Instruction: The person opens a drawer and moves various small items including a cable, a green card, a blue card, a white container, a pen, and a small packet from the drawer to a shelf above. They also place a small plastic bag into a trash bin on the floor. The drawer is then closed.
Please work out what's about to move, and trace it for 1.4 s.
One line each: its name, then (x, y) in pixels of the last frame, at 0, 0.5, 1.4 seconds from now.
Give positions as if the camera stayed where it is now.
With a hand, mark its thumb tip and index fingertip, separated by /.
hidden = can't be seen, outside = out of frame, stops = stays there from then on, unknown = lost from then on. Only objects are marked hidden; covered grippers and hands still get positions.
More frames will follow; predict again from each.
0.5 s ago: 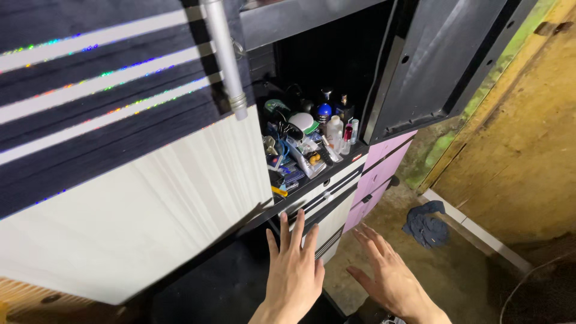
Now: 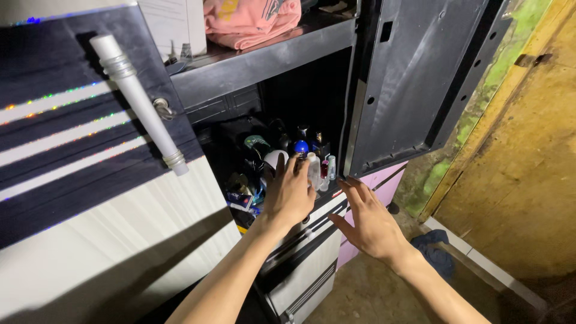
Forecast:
left hand: (318, 183)/(310, 152) (299, 140)/(295, 125) (299, 125)/(301, 127)
right hand: (333, 218)/(341, 180) (323, 160)/(326, 129) (315, 153)/(314, 130)

